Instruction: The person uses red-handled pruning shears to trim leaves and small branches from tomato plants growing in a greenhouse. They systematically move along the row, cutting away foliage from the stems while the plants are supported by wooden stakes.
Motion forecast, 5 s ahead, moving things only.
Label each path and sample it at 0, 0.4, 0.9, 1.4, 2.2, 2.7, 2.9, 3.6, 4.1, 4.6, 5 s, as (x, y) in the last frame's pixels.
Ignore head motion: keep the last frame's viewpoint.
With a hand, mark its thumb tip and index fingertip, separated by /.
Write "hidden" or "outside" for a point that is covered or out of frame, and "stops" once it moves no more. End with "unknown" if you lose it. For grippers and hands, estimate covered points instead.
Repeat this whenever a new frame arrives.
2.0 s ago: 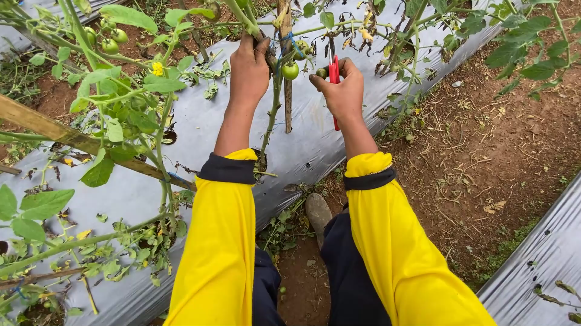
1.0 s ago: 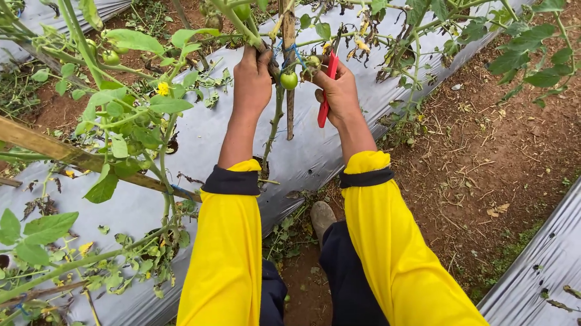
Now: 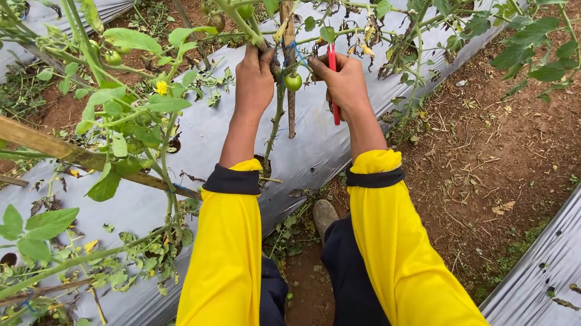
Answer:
red-handled pruning shears: (333, 71) (323, 54) (339, 64) (335, 58) (316, 70) (335, 70) (322, 66) (336, 73) (320, 59) (314, 49) (314, 51)
tomato vine with green fruit: (261, 43) (261, 43) (258, 43) (255, 43) (251, 43) (262, 44) (267, 42) (276, 43) (280, 43) (269, 30) (269, 33)
left hand: (269, 50)/(269, 49) (268, 51)/(268, 44) (266, 48)/(264, 52) (262, 49)/(263, 50) (262, 50)/(246, 28) (269, 51)/(264, 40) (274, 52)/(270, 38) (290, 37)/(283, 48) (293, 40)/(290, 44) (294, 40)/(289, 52) (296, 45)/(292, 54)
right hand: (308, 59)/(313, 66) (311, 55)/(324, 66) (323, 58)/(337, 76) (331, 70)/(331, 64) (314, 78)/(313, 79) (338, 83)/(342, 97) (323, 75)/(330, 84) (344, 88)/(349, 99) (326, 71)/(330, 87) (327, 66)/(322, 41) (327, 64)/(319, 43)

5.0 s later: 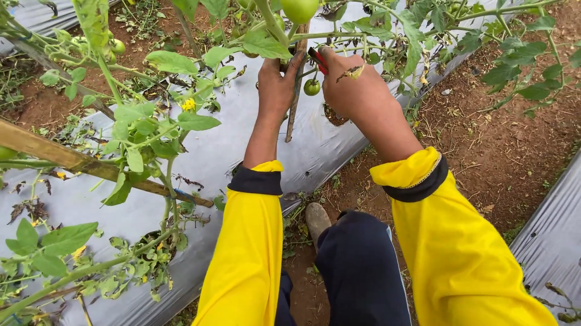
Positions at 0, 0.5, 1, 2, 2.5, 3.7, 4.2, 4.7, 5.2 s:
red-handled pruning shears: (320, 62) (318, 64) (317, 68) (301, 69) hidden (303, 89) (300, 129) (314, 140) (316, 148)
tomato vine with green fruit: (283, 45) (286, 52) (282, 55) (272, 60) (276, 61) (261, 60) (261, 60) (261, 60) (266, 66)
left hand: (300, 53)/(294, 61) (304, 59)/(295, 70) (304, 62)/(293, 69) (263, 57)/(266, 55) (257, 63)/(242, 53) (237, 69)/(228, 72) (249, 102)/(245, 99) (265, 7)/outside (265, 42)/(244, 46)
right hand: (333, 75)/(324, 53) (337, 75)/(330, 76) (329, 82)/(326, 78) (309, 89)/(308, 68) (304, 76)/(305, 74) (312, 110)/(307, 79) (301, 146)/(305, 132) (302, 142)/(309, 147) (302, 146)/(310, 153)

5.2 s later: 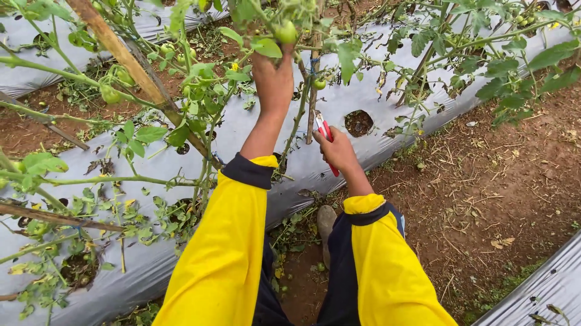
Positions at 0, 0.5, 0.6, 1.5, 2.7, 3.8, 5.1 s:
red-handled pruning shears: (325, 135) (316, 138) (307, 135) hidden hidden hidden (329, 131)
tomato vine with green fruit: (284, 47) (272, 90) (271, 91) (258, 88) (262, 93) (247, 98) (253, 77)
left hand: (292, 45)/(279, 49) (272, 101)/(265, 82) (274, 101)/(275, 86) (263, 98)/(259, 86) (259, 103)/(254, 90) (249, 107)/(238, 95) (252, 95)/(254, 86)
right hand: (314, 132)/(320, 140) (310, 130)/(311, 137) (304, 130)/(305, 130) (311, 109)/(301, 96) (287, 107)/(287, 102) (304, 123)/(285, 110) (323, 139)/(329, 126)

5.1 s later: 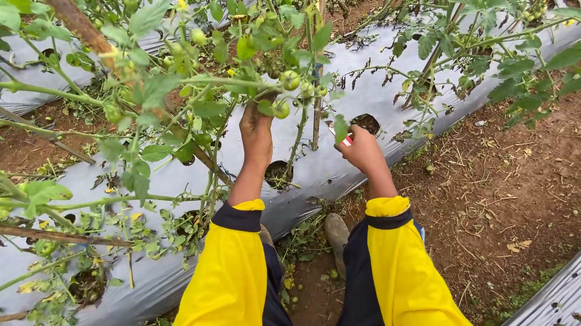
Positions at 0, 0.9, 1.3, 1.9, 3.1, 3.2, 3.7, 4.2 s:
red-handled pruning shears: (343, 139) (360, 139) (351, 162) (430, 99) (503, 31) (480, 9) outside outside
tomato vine with green fruit: (268, 88) (289, 88) (289, 88) (289, 88) (289, 88) (289, 88) (286, 51) (283, 41)
left hand: (265, 105)/(266, 96) (312, 181)/(308, 186) (310, 196)/(303, 204) (351, 182)/(348, 185) outside outside (264, 35)/(266, 47) (267, 22)/(268, 39)
right hand: (337, 147)/(343, 133) (349, 131)/(351, 131) (355, 151)/(357, 143) (410, 93)/(420, 109) (485, 39)/(475, 49) (459, 17)/(453, 27) outside outside

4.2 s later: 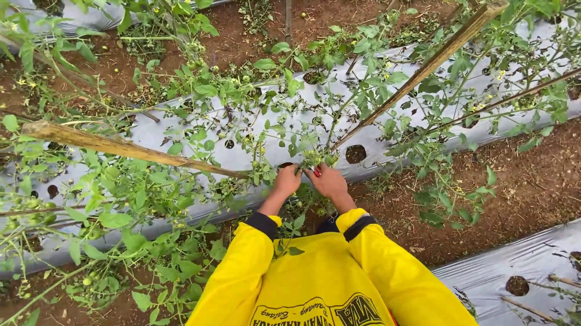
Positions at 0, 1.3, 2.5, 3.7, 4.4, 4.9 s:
red-handled pruning shears: (317, 171) hidden hidden hidden (313, 176) (300, 174)
left hand: (300, 169)/(300, 166) (299, 176)/(302, 169) (296, 172)/(292, 168) (290, 180)/(287, 169) (285, 170)/(284, 167) (288, 169)/(286, 169)
right hand: (306, 171)/(318, 175) (314, 175)/(320, 181) (306, 170)/(321, 181) (309, 173)/(327, 188) (301, 178)/(316, 171) (290, 171)/(301, 171)

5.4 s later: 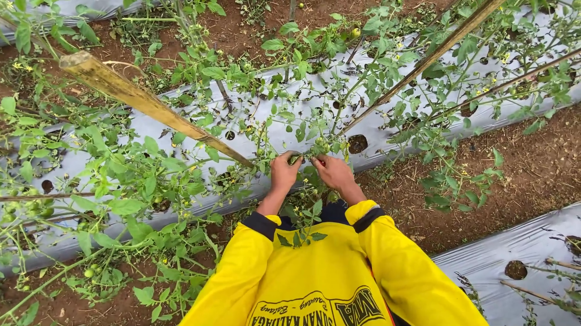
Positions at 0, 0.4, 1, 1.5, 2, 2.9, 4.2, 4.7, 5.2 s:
red-handled pruning shears: hidden hidden hidden (350, 171) (350, 162) (349, 146) hidden hidden hidden
tomato vine with green fruit: (306, 156) (306, 154) (307, 157) (309, 158) (320, 154) (325, 145) (315, 151) (322, 151) (309, 156)
left hand: (302, 158)/(301, 154) (300, 158)/(300, 152) (302, 166)/(306, 158) (304, 172)/(307, 162) (309, 161)/(298, 144) (311, 135)/(314, 158) (310, 165)/(299, 160) (303, 147)/(293, 153) (288, 156)/(281, 160)
right hand: (312, 156)/(317, 166) (315, 157)/(320, 160) (309, 156)/(321, 162) (309, 159)/(328, 171) (321, 159)/(335, 174) (347, 149)/(349, 149) (338, 138)/(338, 142) (355, 147)/(360, 151) (338, 149)/(340, 154)

